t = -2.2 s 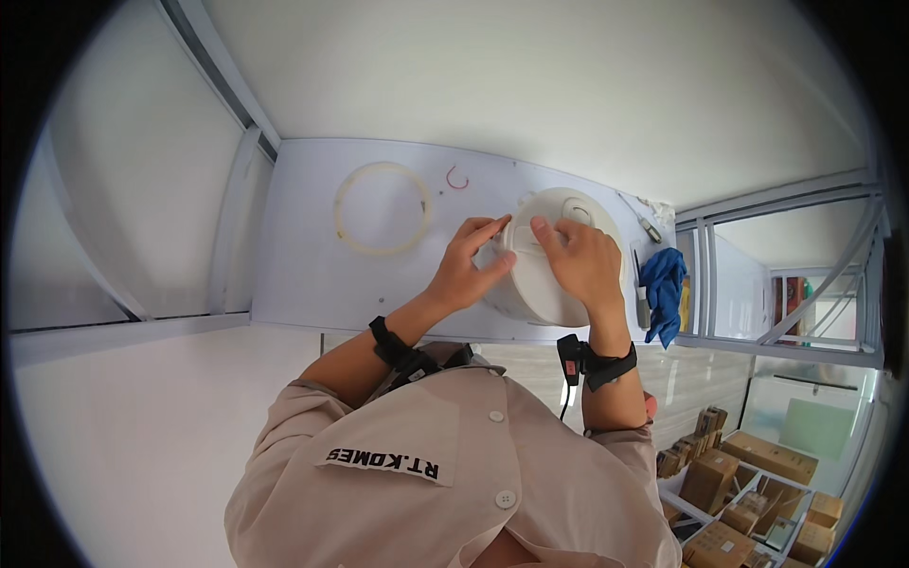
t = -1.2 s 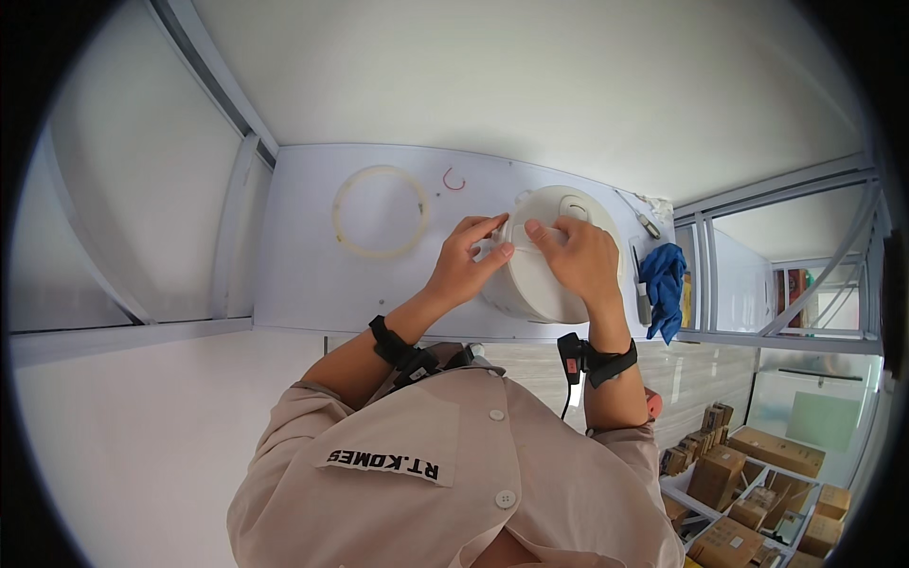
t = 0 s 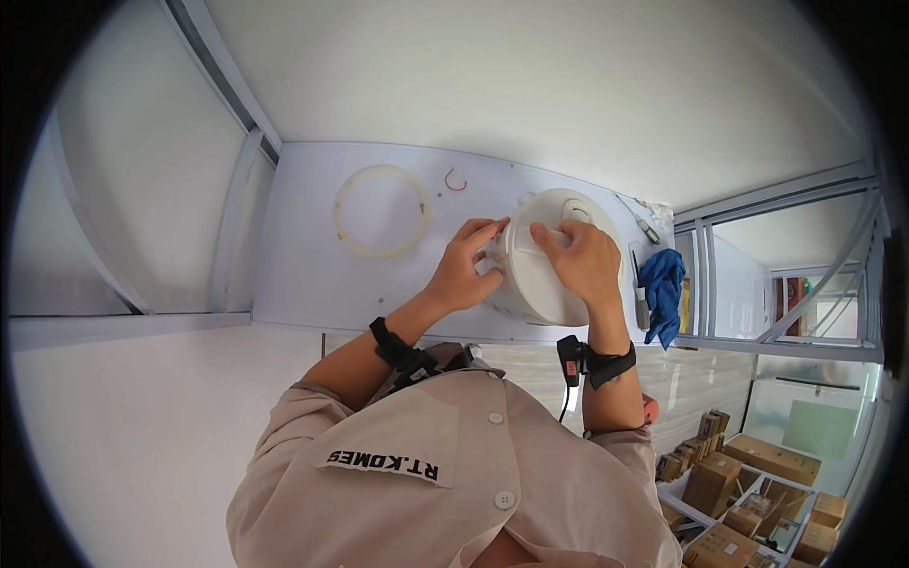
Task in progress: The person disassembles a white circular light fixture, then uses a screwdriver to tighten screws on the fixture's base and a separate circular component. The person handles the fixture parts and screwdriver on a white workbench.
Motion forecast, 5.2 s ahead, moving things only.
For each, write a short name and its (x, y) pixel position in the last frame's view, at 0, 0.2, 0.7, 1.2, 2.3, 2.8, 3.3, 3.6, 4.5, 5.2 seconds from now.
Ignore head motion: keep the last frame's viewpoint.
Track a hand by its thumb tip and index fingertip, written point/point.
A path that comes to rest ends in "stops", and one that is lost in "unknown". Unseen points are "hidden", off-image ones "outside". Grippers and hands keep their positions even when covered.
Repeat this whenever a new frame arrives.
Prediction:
left hand: (497, 269)/(509, 220) (496, 270)/(509, 221) (501, 271)/(506, 220) (504, 269)/(505, 221) (498, 271)/(500, 219) (508, 302)/(501, 216) (518, 315)/(499, 214) stops
right hand: (532, 227)/(556, 246) (534, 228)/(556, 245) (551, 221)/(564, 241) (544, 221)/(563, 239) (526, 230)/(553, 244) (529, 228)/(556, 244) stops

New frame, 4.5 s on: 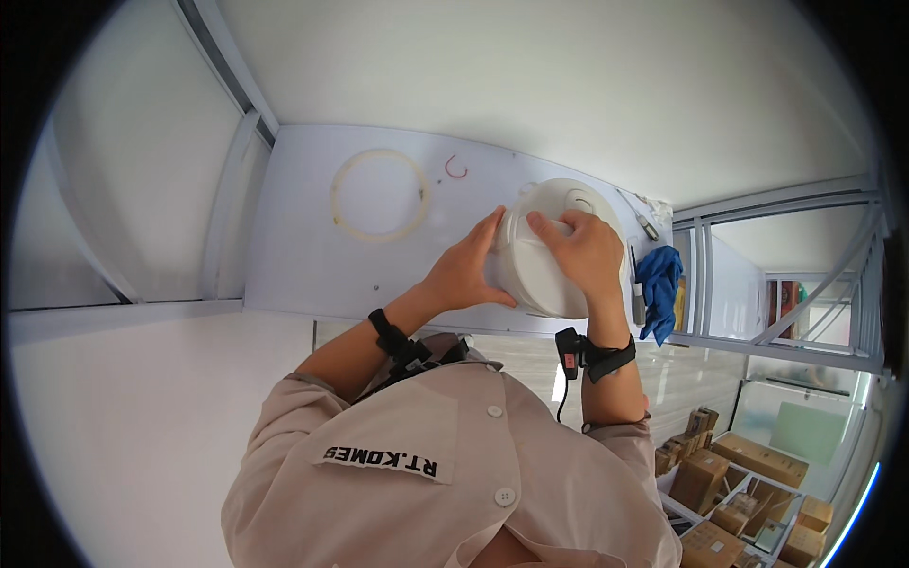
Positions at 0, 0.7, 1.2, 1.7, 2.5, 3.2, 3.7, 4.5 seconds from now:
white round lid with handle: (562, 247) (559, 248) (556, 244) (547, 239) (535, 230) (533, 230) (548, 238) (553, 247)
white round appliance base: (500, 267) (501, 276) (530, 303) (535, 304) (537, 302) (537, 302) (537, 306) (519, 298)
left hand: (513, 305)/(498, 206) (512, 302)/(496, 205) (498, 295)/(479, 202) (483, 272)/(477, 207) (480, 221)/(460, 184) (479, 220)/(464, 184) (498, 236)/(477, 196) (505, 252)/(483, 203)
right hand: (532, 217)/(557, 235) (536, 217)/(558, 223) (650, 235)/(627, 224) (630, 246)/(603, 228) (601, 253)/(585, 235) (599, 258)/(584, 241) (570, 249)/(583, 226) (524, 213)/(543, 222)

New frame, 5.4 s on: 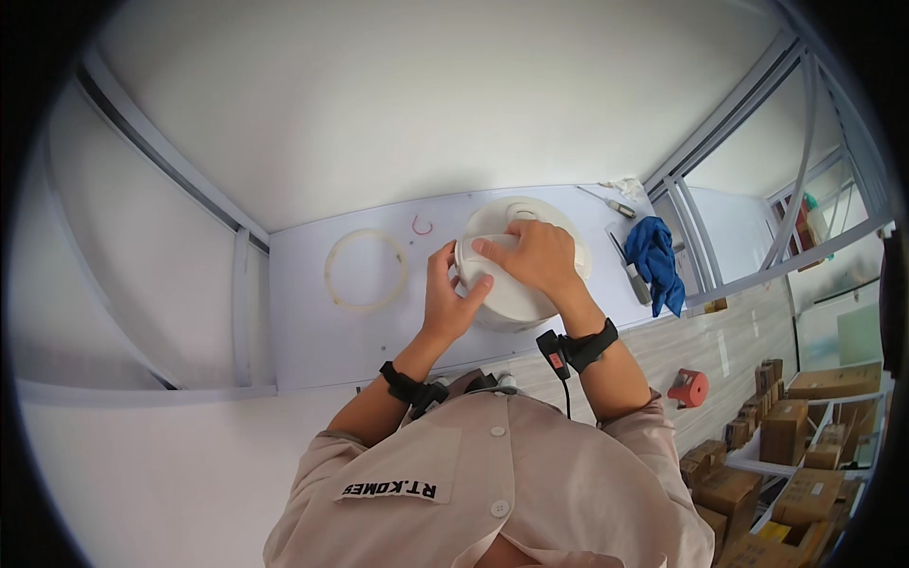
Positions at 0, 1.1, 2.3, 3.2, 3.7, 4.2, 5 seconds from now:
white round lid with handle: (523, 258) (560, 261) (568, 300) (607, 318) (604, 300) (587, 304) (586, 295)
small yellowish round cap: hidden hidden hidden (585, 294) (584, 283) (569, 292) (569, 276)
left hand: (486, 280)/(454, 242) (477, 277)/(447, 240) (447, 272)/(451, 259) (578, 292)/(579, 252) (596, 297)/(573, 248) (581, 302)/(564, 277) (579, 282)/(562, 265)
right hand: (478, 248)/(511, 241) (552, 233)/(556, 241) (614, 277)/(571, 269) (641, 299)/(599, 283) (635, 269)/(608, 271) (611, 300)/(603, 284) (614, 294)/(610, 277)

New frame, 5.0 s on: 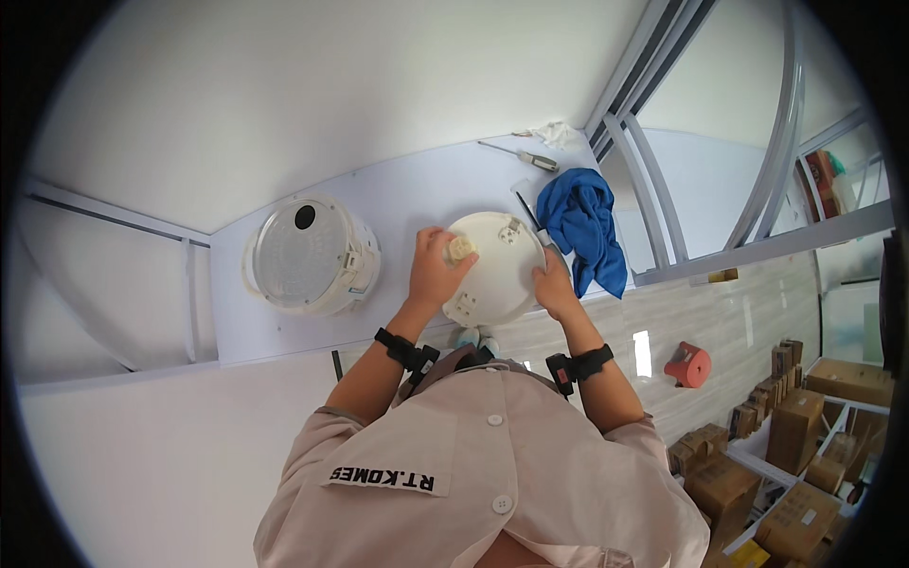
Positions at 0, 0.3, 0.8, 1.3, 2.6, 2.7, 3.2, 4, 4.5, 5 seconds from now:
small yellowish round cap: (460, 248) (439, 237) (428, 257) (425, 278) hidden hidden hidden hidden (419, 278) (419, 278)
left hand: (472, 256)/(452, 236) (449, 244)/(435, 225) (417, 247)/(425, 247) (415, 260)/(414, 272) (469, 249)/(467, 245) (466, 244)/(464, 241) (433, 272)/(430, 265) (449, 280)/(448, 265) (490, 279)/(493, 271) (478, 278)/(480, 269)
right hand: (534, 266)/(534, 245) (532, 267)/(546, 239) (532, 267)/(546, 233) (548, 257)/(548, 235) (534, 273)/(548, 241) (535, 273)/(548, 241) (538, 258)/(550, 243) (556, 264)/(555, 244) (548, 279)/(558, 260) (566, 254)/(576, 233)

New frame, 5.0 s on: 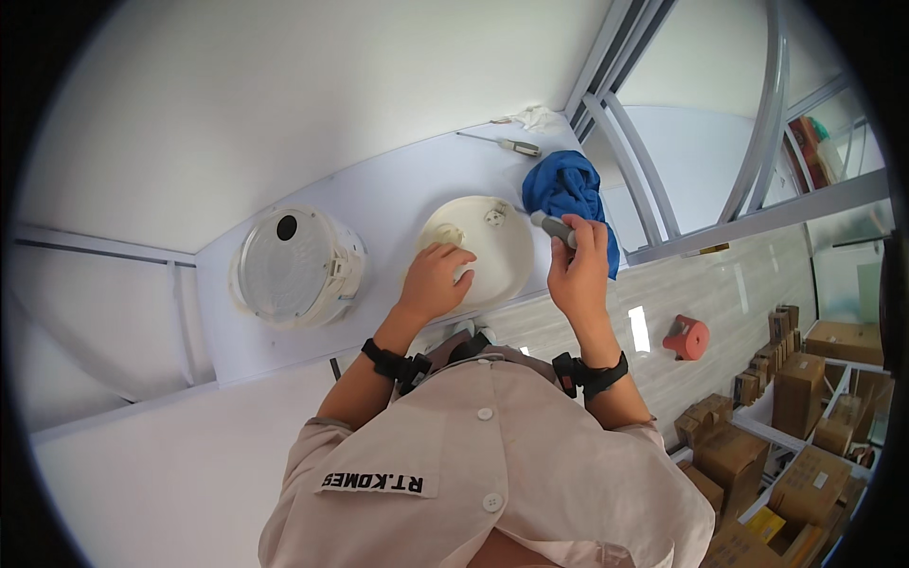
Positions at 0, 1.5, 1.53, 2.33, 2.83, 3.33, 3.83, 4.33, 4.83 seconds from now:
large gray-handled screwdriver: (551, 226) (482, 285) (483, 284) (492, 275) (490, 265) (484, 269) (478, 275) (480, 266) (482, 259)
left hand: (469, 273)/(471, 263) (469, 317)/(466, 284) (470, 317)/(467, 284) (475, 304)/(477, 278) (480, 303)/(479, 274) (480, 303)/(478, 265) (480, 301)/(478, 257) (480, 301)/(479, 273) (477, 303)/(477, 276)
right hand: (557, 241)/(565, 218) (481, 300)/(495, 266) (481, 300)/(496, 266) (487, 296)/(502, 262) (490, 286)/(499, 244) (487, 286)/(482, 253) (487, 291)/(474, 256) (493, 280)/(479, 251) (490, 277)/(480, 246)

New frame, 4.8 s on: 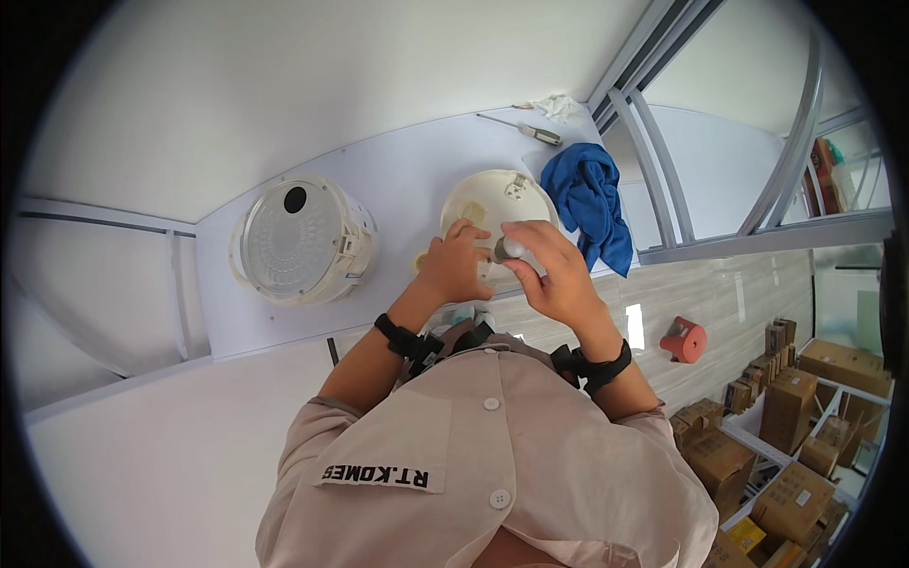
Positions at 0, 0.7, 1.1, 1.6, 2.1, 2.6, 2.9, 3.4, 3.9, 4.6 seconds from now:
large gray-handled screwdriver: (508, 248) (506, 252) (508, 251) (510, 242) (511, 243) (527, 237) (521, 240) (528, 235) (537, 228) (518, 217)
left hand: (485, 289)/(486, 262) (483, 289)/(484, 262) (483, 289)/(486, 263) (484, 289)/(487, 261) (489, 288)/(492, 260) (499, 280)/(496, 260) (496, 266)/(495, 259) (496, 262)/(491, 254) (493, 254)/(490, 246) (435, 243)/(433, 238)
right hand: (506, 265)/(499, 232) (513, 261)/(499, 235) (513, 260)/(499, 227) (510, 257)/(503, 222) (516, 253)/(507, 214) (528, 249)/(527, 204) (524, 253)/(519, 210) (531, 247)/(530, 205) (535, 241)/(545, 201) (520, 229)/(533, 186)

